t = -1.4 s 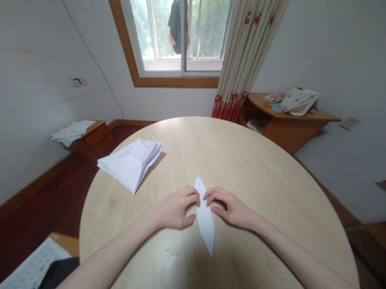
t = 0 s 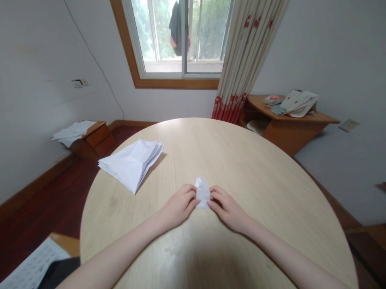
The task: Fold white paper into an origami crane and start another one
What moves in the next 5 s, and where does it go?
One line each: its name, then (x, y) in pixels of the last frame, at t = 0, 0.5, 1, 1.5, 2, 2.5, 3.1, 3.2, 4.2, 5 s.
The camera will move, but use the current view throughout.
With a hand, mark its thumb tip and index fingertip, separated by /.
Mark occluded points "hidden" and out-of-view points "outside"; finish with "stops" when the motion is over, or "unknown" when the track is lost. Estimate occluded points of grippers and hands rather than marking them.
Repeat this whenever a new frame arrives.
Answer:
left hand: (199, 199)/(199, 205) (199, 200)/(195, 199) (198, 198)/(196, 186) (199, 200)/(201, 194) (198, 202)/(200, 196) (201, 206)/(201, 195) (204, 206)/(201, 197) (204, 205)/(202, 197) (201, 196)/(201, 194) (208, 204)/(206, 196)
right hand: (208, 200)/(208, 207) (208, 199)/(210, 203) (208, 199)/(197, 186) (206, 201)/(197, 187) (207, 201)/(202, 183) (205, 201)/(203, 184) (208, 196)/(201, 185) (209, 196)/(201, 184) (209, 199)/(210, 195) (206, 207)/(206, 201)

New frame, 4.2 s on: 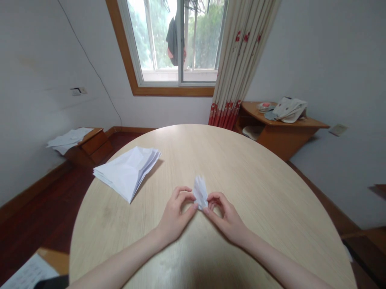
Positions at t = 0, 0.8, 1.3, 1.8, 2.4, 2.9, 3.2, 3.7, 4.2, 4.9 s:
white paper origami crane: (200, 194) (198, 199) (198, 198) (199, 196) (201, 198) (202, 210) (201, 208) (202, 208) (203, 211) (204, 212)
left hand: (197, 204)/(197, 202) (205, 212)/(203, 203) (201, 207)/(203, 200) (198, 204)/(200, 199) (197, 204)/(196, 197) (199, 204)/(198, 211) (197, 202)/(198, 204) (198, 205)/(196, 207) (201, 208)/(201, 213) (200, 212)/(205, 212)
right hand: (205, 207)/(207, 202) (202, 215)/(203, 209) (203, 210)/(204, 206) (204, 207)/(202, 203) (205, 205)/(204, 192) (205, 207)/(206, 212) (204, 213)/(204, 215) (204, 218)/(202, 206) (207, 215)/(201, 213) (207, 210)/(203, 215)

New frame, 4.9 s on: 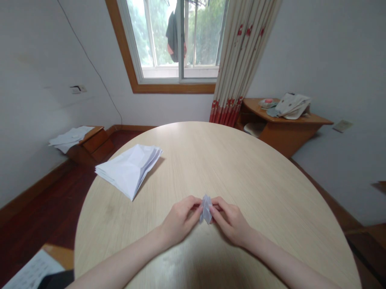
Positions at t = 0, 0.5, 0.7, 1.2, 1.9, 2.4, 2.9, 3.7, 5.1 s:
white paper origami crane: (206, 209) (208, 209) (206, 207) (203, 196) (206, 189) (203, 189) (202, 188) (201, 188) (204, 208)
left hand: (202, 209)/(207, 209) (204, 207)/(204, 212) (202, 204)/(202, 208) (192, 197)/(188, 200) (189, 188)/(186, 192) (183, 184)/(183, 193) (180, 184)/(180, 194) (178, 182)/(180, 188) (195, 199)/(197, 205)
right hand: (210, 207)/(206, 212) (210, 205)/(216, 215) (211, 203)/(216, 213) (214, 193)/(212, 198) (223, 183)/(219, 187) (221, 185)/(223, 194) (221, 182)/(222, 192) (222, 183)/(226, 194) (211, 203)/(210, 201)

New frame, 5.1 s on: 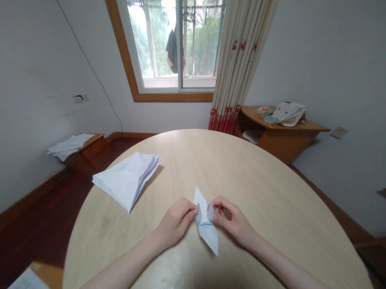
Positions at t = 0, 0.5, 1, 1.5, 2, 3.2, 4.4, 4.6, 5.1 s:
white paper origami crane: (205, 221) (209, 227) (212, 227) (210, 226) (211, 224) (211, 224) (214, 225) (212, 223) (210, 221)
left hand: (195, 210)/(197, 217) (197, 219)/(202, 204) (202, 223)/(206, 219) (199, 221)/(201, 224) (202, 222)/(201, 219) (203, 216)/(202, 222) (205, 222)/(198, 229) (201, 214)/(200, 221) (201, 228)/(210, 233)
right hand: (212, 215)/(210, 213) (211, 212)/(211, 216) (212, 210)/(212, 217) (211, 211)/(214, 218) (215, 210)/(215, 215) (208, 217)/(210, 217) (209, 216)/(211, 224) (215, 216)/(211, 220) (216, 216)/(209, 214)

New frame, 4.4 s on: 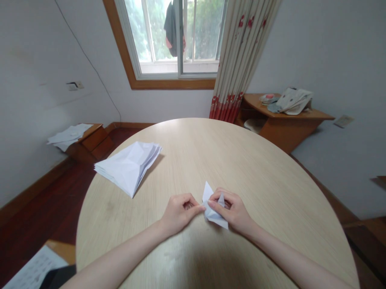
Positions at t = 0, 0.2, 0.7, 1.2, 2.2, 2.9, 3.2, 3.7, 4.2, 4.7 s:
white paper origami crane: (213, 208) (211, 206) (209, 204) (208, 195) (246, 170) (274, 172) (273, 171) (274, 171) (279, 168) (279, 168)
left hand: (205, 206)/(197, 212) (201, 199)/(199, 205) (201, 211)/(209, 215) (196, 192)/(199, 202) (230, 176)/(229, 175) (251, 170)/(253, 176) (252, 167)/(251, 172) (250, 165)/(250, 171) (237, 160)/(239, 161) (184, 181)/(188, 181)
right hand: (209, 201)/(210, 207) (214, 200)/(210, 204) (215, 201)/(208, 199) (222, 184)/(222, 176) (262, 166)/(262, 175) (288, 172)/(284, 180) (285, 172)/(282, 179) (290, 169)/(287, 173) (284, 168)/(284, 163) (222, 186)/(217, 184)

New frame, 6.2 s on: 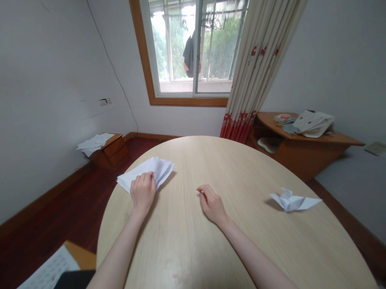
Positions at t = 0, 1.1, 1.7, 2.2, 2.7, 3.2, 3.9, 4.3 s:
square white paper sheet: (145, 171) (209, 208) (215, 219) (209, 221) (209, 219) stops
left hand: (152, 177)/(153, 174) (218, 241)/(221, 236) (209, 228)/(210, 215) (209, 233)/(207, 206) (208, 235)/(205, 206) (211, 269)/(207, 211) (188, 252)/(209, 230) (195, 239)/(207, 234)
right hand: (202, 193)/(197, 192) (232, 192)/(234, 191) (230, 217)/(226, 209) (217, 228)/(211, 207) (216, 224)/(210, 204) (217, 225)/(211, 204) (221, 233)/(209, 220) (221, 233)/(210, 221)

